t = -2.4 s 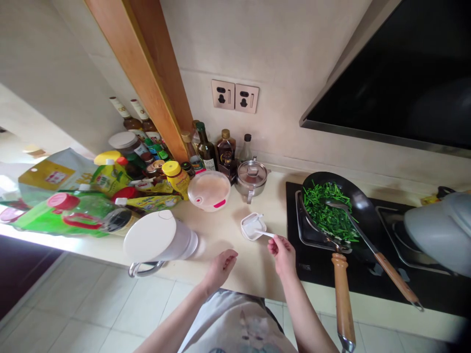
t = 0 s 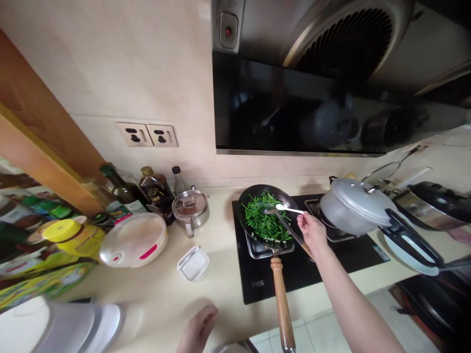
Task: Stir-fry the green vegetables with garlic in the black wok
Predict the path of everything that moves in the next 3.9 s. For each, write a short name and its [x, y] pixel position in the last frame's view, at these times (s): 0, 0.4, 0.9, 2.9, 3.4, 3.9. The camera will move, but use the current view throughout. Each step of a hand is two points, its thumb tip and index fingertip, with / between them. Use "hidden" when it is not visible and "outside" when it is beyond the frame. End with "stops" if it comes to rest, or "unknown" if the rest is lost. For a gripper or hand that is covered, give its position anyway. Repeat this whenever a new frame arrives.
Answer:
small white plastic spoon: [289, 209] [286, 221] [289, 229] [186, 265] hidden hidden
metal spatula with wooden handle: [296, 236] [296, 236] [296, 236] [297, 222] [310, 231] [308, 232]
white lidded water pitcher: [53, 329] [53, 329] [53, 329] hidden [229, 266] [245, 242]
left hand: [217, 315]/[217, 320] [205, 323]/[207, 324] [191, 331]/[194, 327] unknown
right hand: [302, 211]/[305, 216] [298, 222]/[300, 225] [301, 226]/[307, 232] [320, 224]/[314, 224] [337, 230]/[329, 231] [333, 230]/[326, 231]

